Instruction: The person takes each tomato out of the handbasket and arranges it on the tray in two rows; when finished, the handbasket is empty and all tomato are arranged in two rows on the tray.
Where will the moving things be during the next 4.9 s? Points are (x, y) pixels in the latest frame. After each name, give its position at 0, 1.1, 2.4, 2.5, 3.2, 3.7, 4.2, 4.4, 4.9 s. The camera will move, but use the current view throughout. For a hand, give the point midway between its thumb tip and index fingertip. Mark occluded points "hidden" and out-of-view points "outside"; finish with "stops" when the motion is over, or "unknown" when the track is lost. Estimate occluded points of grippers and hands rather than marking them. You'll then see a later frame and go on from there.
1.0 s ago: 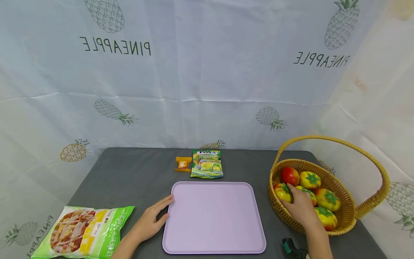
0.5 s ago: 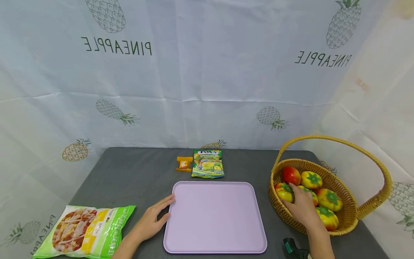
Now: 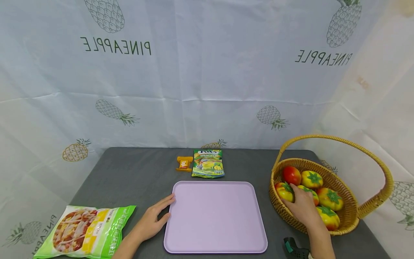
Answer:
yellow-red tomato with green top: (285, 192) (287, 190) (280, 186) (276, 186) (238, 195) (220, 192) (200, 189) (196, 189) (190, 189)
right hand: (289, 195) (290, 191) (281, 186) (277, 186) (237, 196) (218, 192) (197, 190) (192, 190) (187, 189)

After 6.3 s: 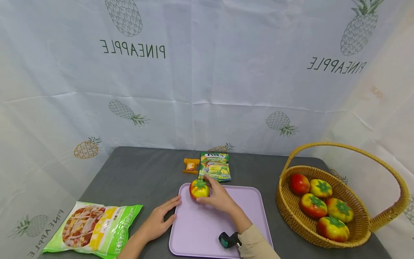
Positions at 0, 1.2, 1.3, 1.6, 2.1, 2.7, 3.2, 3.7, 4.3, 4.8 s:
yellow-red tomato with green top: (313, 206) (313, 206) (313, 206) (313, 206) (313, 206) (313, 206) (313, 206) (312, 205) (313, 202) (310, 196)
right hand: (200, 188) (243, 184) (251, 183) (273, 181) (300, 184) (319, 193) (318, 197) (312, 202) (314, 201) (312, 193)

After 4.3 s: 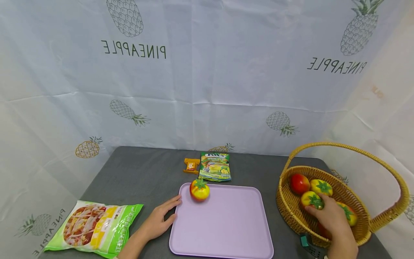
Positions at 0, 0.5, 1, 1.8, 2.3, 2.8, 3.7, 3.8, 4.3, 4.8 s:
yellow-red tomato with green top: (312, 201) (310, 195) (299, 188) (265, 184) (235, 188) (223, 190) stops
right hand: (314, 201) (312, 193) (299, 187) (264, 184) (233, 188) (220, 190) (219, 189) (220, 188) (228, 187) (247, 187)

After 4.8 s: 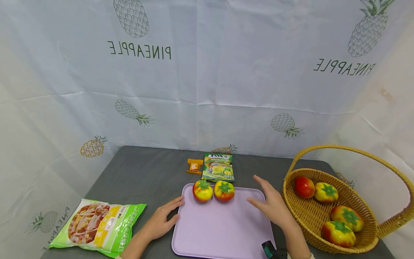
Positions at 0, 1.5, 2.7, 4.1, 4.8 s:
yellow-red tomato with green top: (338, 235) (338, 235) (335, 233) (331, 228) (320, 210)
right hand: (251, 189) (333, 213) (337, 231) (332, 229) (321, 207)

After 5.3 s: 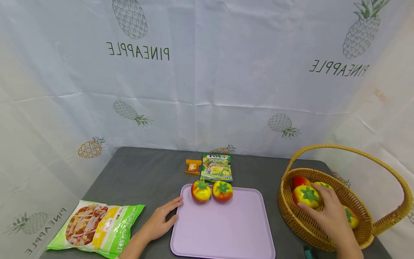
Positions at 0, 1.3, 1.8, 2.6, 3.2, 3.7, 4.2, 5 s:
yellow-red tomato with green top: (307, 197) (254, 192) (248, 191) (245, 193) stops
yellow-red tomato with green top: (349, 217) (349, 217) (349, 217) (349, 217) (349, 217) (349, 217) (349, 217) (337, 212)
right hand: (308, 195) (254, 192) (247, 190) (246, 191) (252, 187) (289, 184) (335, 197) (342, 207)

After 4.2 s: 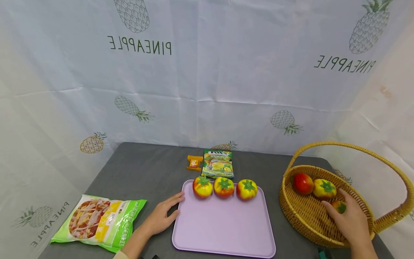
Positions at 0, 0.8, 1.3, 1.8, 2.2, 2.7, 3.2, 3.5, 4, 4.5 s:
yellow-red tomato with green top: (340, 209) (339, 210) (335, 208) (336, 209) (337, 210) (323, 203) (301, 197) (279, 197) (248, 201) (217, 210)
right hand: (337, 195) (343, 205) (340, 210) (342, 212) (344, 212) (328, 201) (302, 196) (281, 197) (247, 201) (215, 211)

